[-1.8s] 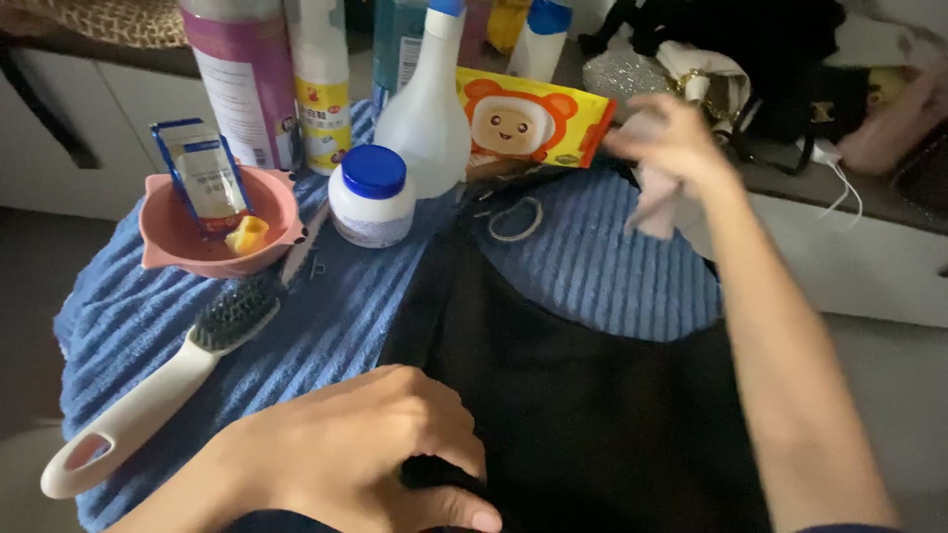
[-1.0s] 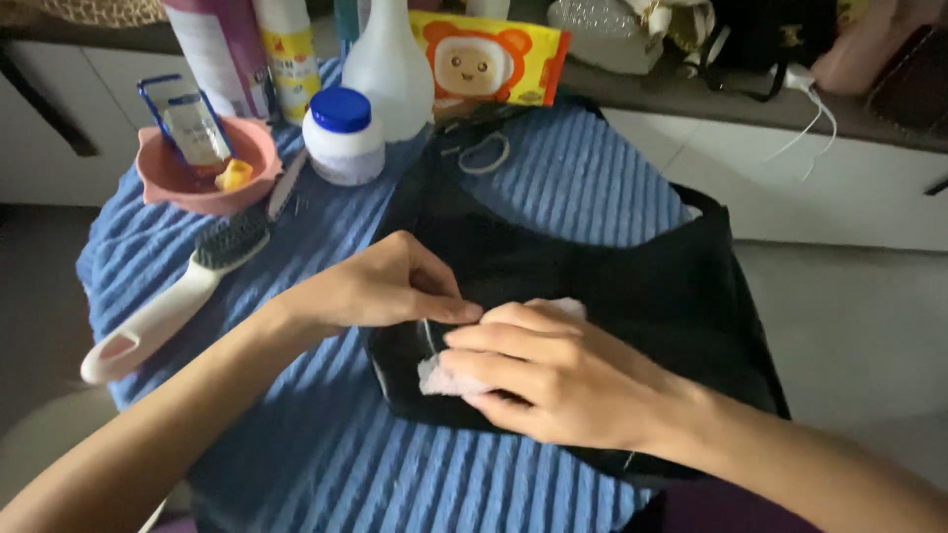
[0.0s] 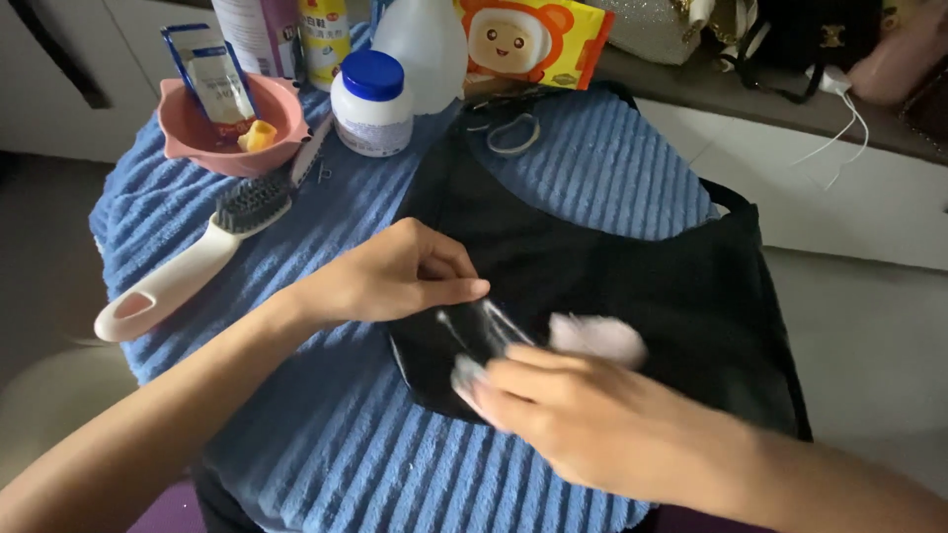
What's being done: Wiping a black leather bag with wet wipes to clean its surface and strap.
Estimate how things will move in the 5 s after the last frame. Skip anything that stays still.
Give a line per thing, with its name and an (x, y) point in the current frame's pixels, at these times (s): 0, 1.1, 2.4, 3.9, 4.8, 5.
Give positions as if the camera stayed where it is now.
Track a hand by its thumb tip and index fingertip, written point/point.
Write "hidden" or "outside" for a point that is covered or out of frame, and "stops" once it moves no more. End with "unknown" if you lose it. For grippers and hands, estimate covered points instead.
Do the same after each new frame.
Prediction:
black leather bag: (592, 333) (551, 345) (567, 333) (617, 327) (618, 347) (619, 348)
pale pink wiping cloth: (555, 355) (460, 250) (508, 126) (566, 107) (499, 231) (510, 287)
left hand: (484, 293)/(482, 305) (451, 397)/(443, 398) (409, 401)/(371, 356) (505, 311)/(483, 254) (501, 314)/(474, 263) (493, 318)/(467, 252)
right hand: (509, 413)/(476, 411) (428, 286)/(390, 302) (483, 107)/(459, 81) (557, 109)/(560, 87) (477, 238)/(467, 223) (497, 300)/(469, 276)

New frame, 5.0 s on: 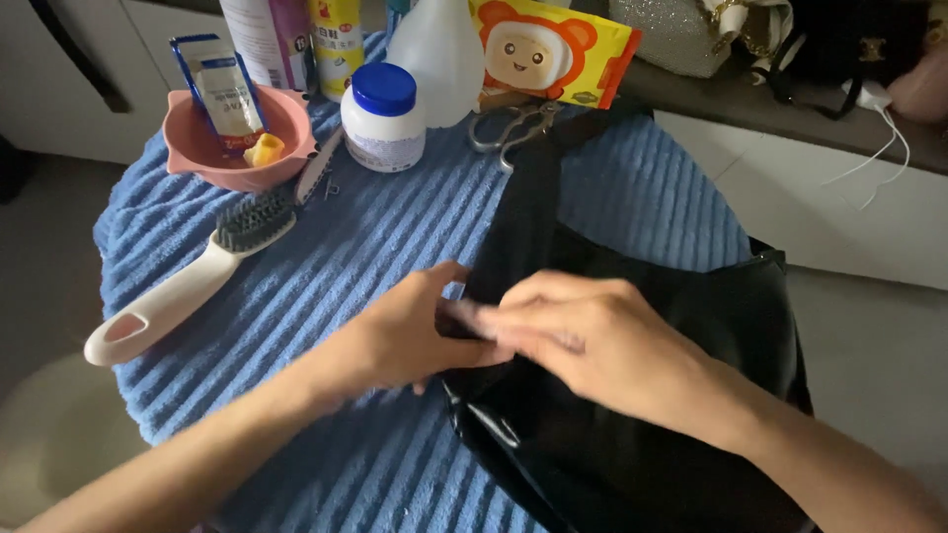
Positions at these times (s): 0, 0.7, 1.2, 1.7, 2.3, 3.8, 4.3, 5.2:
black leather bag: (637, 392) (637, 399) (612, 382) (606, 371) (608, 381) (548, 291) (528, 317) (544, 260)
pale pink wiping cloth: (518, 326) (536, 374) outside outside hidden outside outside hidden
left hand: (499, 354)/(475, 277) (465, 367)/(481, 285) (435, 296)/(458, 210) (405, 243)/(440, 193) (433, 405)/(492, 345) (485, 384)/(483, 362) (440, 415)/(428, 380) (464, 326)/(484, 296)
right hand: (503, 340)/(474, 311) (469, 413)/(467, 401) outside (891, 499)/(887, 477) (824, 441)/(809, 408) outside/(768, 492) (756, 524)/(747, 459) (707, 331)/(700, 323)

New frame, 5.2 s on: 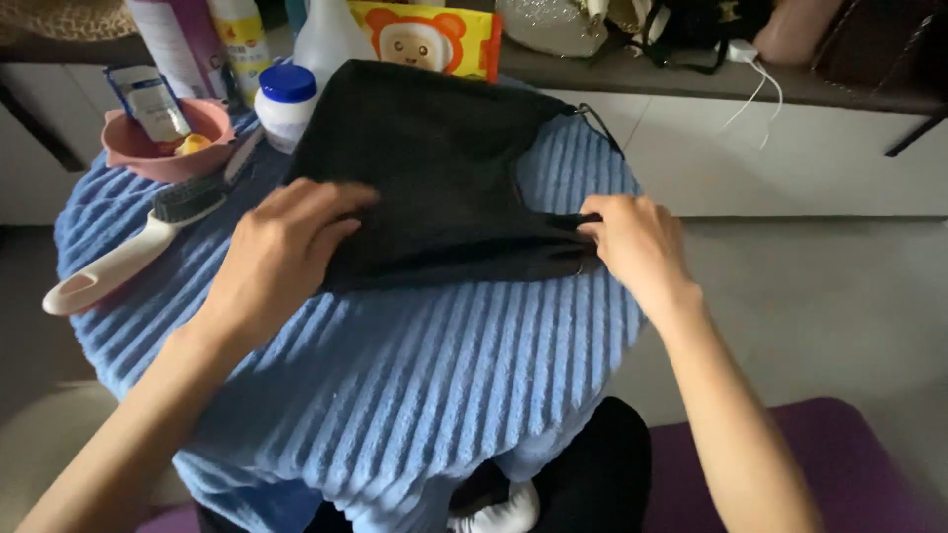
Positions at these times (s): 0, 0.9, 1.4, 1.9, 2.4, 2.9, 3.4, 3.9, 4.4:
black leather bag: (430, 181) (392, 180) (383, 163) (385, 163) (385, 163) (387, 166) (389, 164) (389, 167) (397, 170)
pale pink wiping cloth: hidden (450, 197) (397, 241) (432, 261) (411, 257) (417, 255) (410, 255) (411, 250) (423, 254)
left hand: (360, 225)/(374, 202) (339, 306)/(352, 258) (294, 252)/(295, 250) (321, 293)/(295, 262) (314, 286)/(296, 284) (322, 300)/(303, 288) (323, 303)/(306, 286) (321, 301)/(309, 278) (317, 300)/(308, 275)
right hand: (589, 230)/(584, 225) (461, 156)/(469, 120) (336, 252)/(313, 231) (379, 287)/(363, 286) (349, 275)/(332, 267) (362, 282)/(347, 271) (344, 276)/(333, 266) (354, 258)/(350, 250) (371, 276)/(369, 266)

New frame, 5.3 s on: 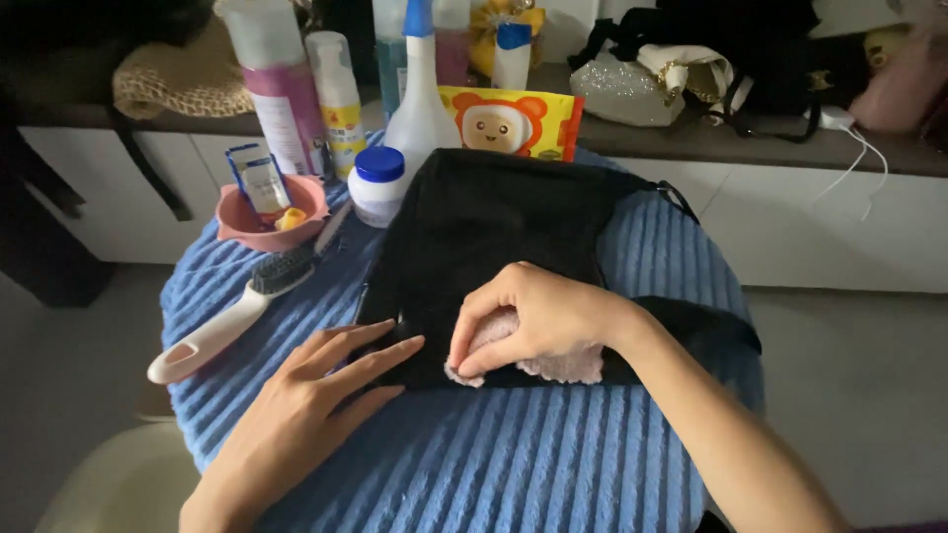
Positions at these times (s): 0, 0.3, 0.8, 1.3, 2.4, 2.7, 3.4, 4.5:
black leather bag: (496, 259) (486, 263) (484, 260) (476, 264) (474, 264) (476, 266) (476, 264) (483, 263)
pale pink wiping cloth: (533, 351) (531, 344) (531, 348) (545, 338) (539, 357) (570, 327) (569, 323) (552, 331)
left hand: (397, 395)/(425, 334) (396, 391)/(423, 337) (378, 386)/(435, 368) (386, 390)/(433, 360) (381, 390)/(428, 362) (381, 388)/(425, 360) (382, 388)/(428, 357) (478, 297)/(478, 300)
right hand: (465, 376)/(456, 369) (468, 355)/(461, 350) (464, 363)/(457, 354) (491, 367)/(481, 361) (490, 388)/(481, 384) (509, 344)/(502, 341) (507, 340)/(501, 336) (504, 324)/(491, 312)

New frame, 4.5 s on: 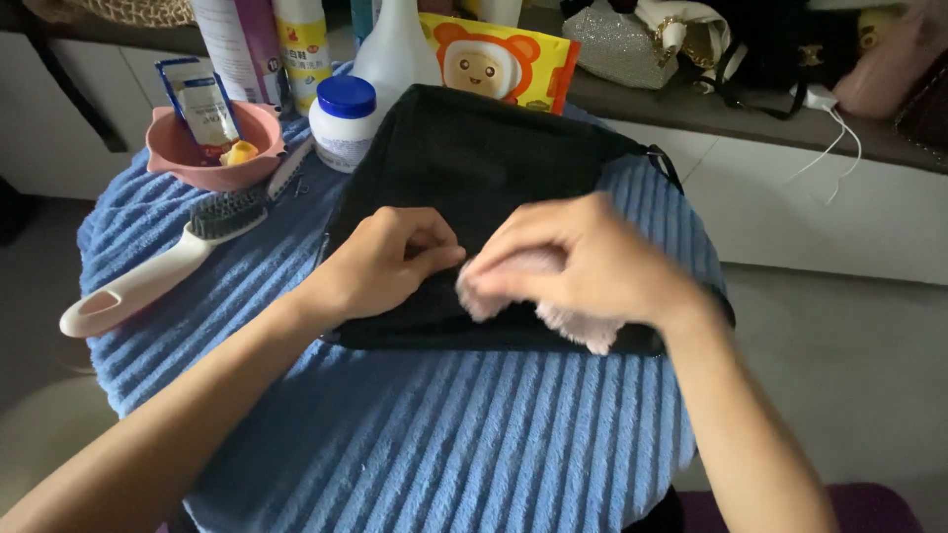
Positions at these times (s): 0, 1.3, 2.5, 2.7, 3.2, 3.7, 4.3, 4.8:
pale pink wiping cloth: (541, 296) (600, 288) (620, 300) (593, 324) (571, 342) (612, 324) (708, 309) (713, 302)
left hand: (459, 255)/(459, 259) (476, 379)/(497, 338) (466, 379)/(493, 349) (479, 385)/(510, 327) (466, 387)/(503, 341) (471, 390)/(515, 331) (485, 394)/(515, 329) (464, 395)/(515, 339)
right hand: (490, 286)/(476, 272) (548, 295)/(559, 299) (558, 297)/(560, 297) (543, 317)/(547, 320) (507, 331)/(496, 327) (607, 322)/(581, 318) (707, 288)/(668, 292) (696, 278)/(678, 271)

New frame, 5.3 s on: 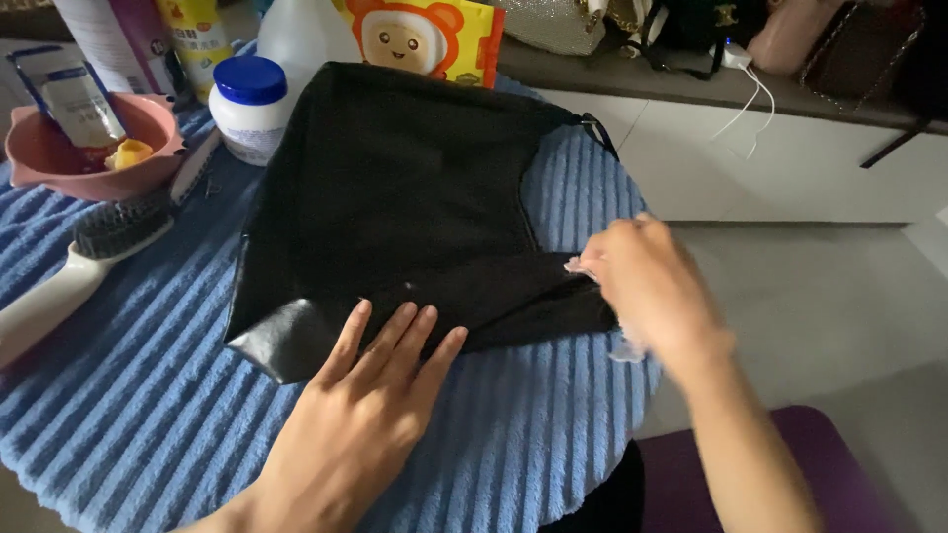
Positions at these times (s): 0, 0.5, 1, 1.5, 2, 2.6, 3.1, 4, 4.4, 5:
black leather bag: (393, 219) (398, 220) (399, 222) (398, 222) (398, 212) (400, 212) (396, 204) (379, 206) (385, 207) (400, 207)
pale pink wiping cloth: (615, 303) (565, 302) (563, 305) (601, 303) (662, 313) (555, 285) (565, 306) (468, 286) (523, 299) (466, 317)
left hand: (417, 393)/(457, 334) (418, 392)/(458, 332) (422, 383)/(455, 335) (416, 385)/(457, 330) (427, 300)/(422, 267) (409, 242)/(411, 260) (389, 236)/(389, 273) (377, 241)/(352, 286) (372, 252)/(351, 285) (380, 247)/(353, 294)
right hand: (590, 249)/(577, 273) (457, 295)/(445, 286) (466, 298)/(446, 296) (557, 252)/(565, 282) (614, 265)/(608, 245) (453, 277)/(443, 258) (504, 279)/(489, 281) (375, 309)/(359, 314) (464, 324)/(406, 308) (380, 344)/(346, 333)

